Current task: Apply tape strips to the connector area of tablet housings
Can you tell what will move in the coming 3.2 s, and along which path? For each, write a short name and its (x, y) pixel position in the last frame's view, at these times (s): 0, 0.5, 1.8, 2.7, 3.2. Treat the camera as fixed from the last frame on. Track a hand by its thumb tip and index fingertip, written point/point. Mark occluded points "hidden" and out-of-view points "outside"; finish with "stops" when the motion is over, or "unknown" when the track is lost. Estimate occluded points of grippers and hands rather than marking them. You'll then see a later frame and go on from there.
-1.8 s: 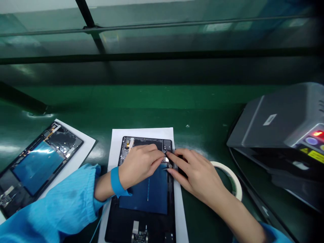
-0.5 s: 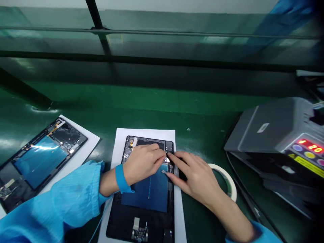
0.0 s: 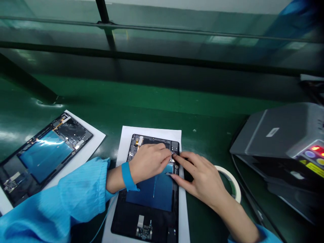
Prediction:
small white tape strip: (169, 174) (173, 154) stops
right hand: (174, 172)/(174, 157) (177, 155)/(177, 152) (176, 155)/(175, 153) (179, 164)/(175, 155) (180, 164)/(175, 158)

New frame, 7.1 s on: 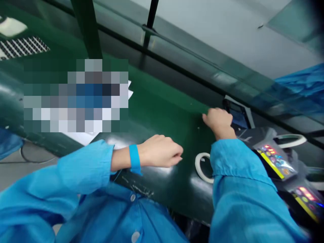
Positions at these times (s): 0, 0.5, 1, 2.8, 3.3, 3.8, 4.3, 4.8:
black tablet housing with blue panel: (237, 115) (230, 108) (198, 96) (189, 131) (175, 137) (165, 142) (168, 145) (169, 145)
white paper sheet: (238, 113) (233, 107) (199, 95) (180, 126) (167, 140) stops
long white tape strip: hidden hidden hidden (285, 186) (285, 190) (296, 202) (201, 158) (174, 114)
left hand: (179, 163)/(173, 165) (168, 149)/(163, 151) (172, 133)/(171, 132) unknown
right hand: (201, 116)/(206, 115) (216, 120)/(222, 120) (198, 113)/(201, 111) (179, 150)/(183, 152) (274, 192)/(288, 190) (296, 208)/(295, 205) (208, 160)/(200, 157) (177, 114)/(174, 113)

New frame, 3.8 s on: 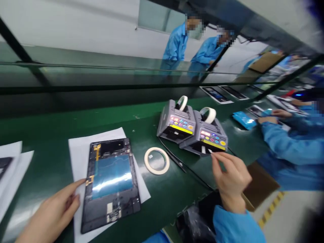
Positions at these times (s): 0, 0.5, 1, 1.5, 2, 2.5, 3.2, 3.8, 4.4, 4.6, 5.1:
black tablet housing with blue panel: (111, 181) (114, 184) (114, 184) (117, 185) stops
long white tape strip: (210, 151) (140, 178) (101, 150) (101, 151) (101, 153) (100, 153) (100, 152) stops
small white tape strip: (176, 133) (176, 133) (176, 133) (176, 133) (176, 133) (176, 133) (176, 133) (176, 133) (174, 136) (174, 135) (129, 154)
left hand: (78, 195)/(83, 184) (73, 204)/(86, 189) (98, 167)/(96, 153) (101, 170)/(98, 154) (101, 168)/(98, 154) (101, 169)/(98, 154) (98, 168)/(97, 153) (98, 163)/(98, 148) (98, 163)/(98, 148) (98, 163)/(98, 149) (113, 165)/(111, 161)
right hand: (211, 158)/(209, 156) (142, 179)/(138, 177) (102, 148)/(101, 147) (102, 150)/(101, 148) (101, 152)/(101, 149) (100, 152)/(101, 152) (99, 157)/(99, 157) (171, 145)/(176, 134) (174, 139)/(175, 136) (177, 140)/(176, 138) (131, 154)/(129, 152)

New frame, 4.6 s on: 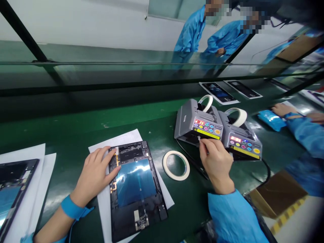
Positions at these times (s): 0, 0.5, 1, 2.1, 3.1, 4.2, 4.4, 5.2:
small white tape strip: (199, 138) (150, 157) (149, 158) (148, 163) (148, 166) stops
left hand: (119, 165)/(118, 150) (135, 168)/(132, 164) (146, 159)/(145, 159) (145, 155)/(147, 158) (145, 155)/(147, 157) (145, 154)/(144, 153) (143, 155)/(142, 157) (143, 151)/(142, 154)
right hand: (203, 144)/(202, 142) (152, 157)/(150, 154) (153, 157)/(149, 152) (152, 160)/(149, 153) stops

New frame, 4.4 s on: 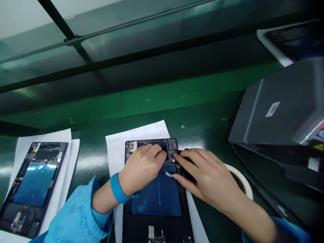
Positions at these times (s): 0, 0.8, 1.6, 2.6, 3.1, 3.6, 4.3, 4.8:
left hand: (164, 158)/(163, 157) (164, 152)/(163, 154) (173, 162)/(167, 159) (170, 159)/(169, 159) (172, 159)/(169, 161) (172, 159)/(169, 161) (173, 160)/(171, 161) (174, 160)/(173, 161)

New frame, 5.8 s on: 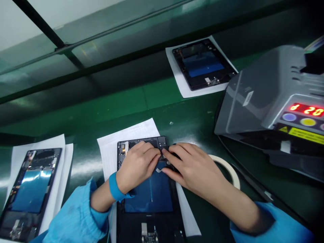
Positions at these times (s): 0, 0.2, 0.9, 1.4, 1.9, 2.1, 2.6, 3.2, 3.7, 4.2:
small white tape strip: (158, 170) (158, 171) (160, 159) (161, 151) stops
right hand: (165, 165)/(163, 152) (165, 166)/(163, 153) (167, 160)/(164, 151) (167, 153)/(166, 147) (167, 153)/(165, 147) (166, 153)/(165, 149) (164, 155)/(162, 153) (164, 159)/(162, 155) (166, 162)/(161, 153) (167, 163)/(162, 154)

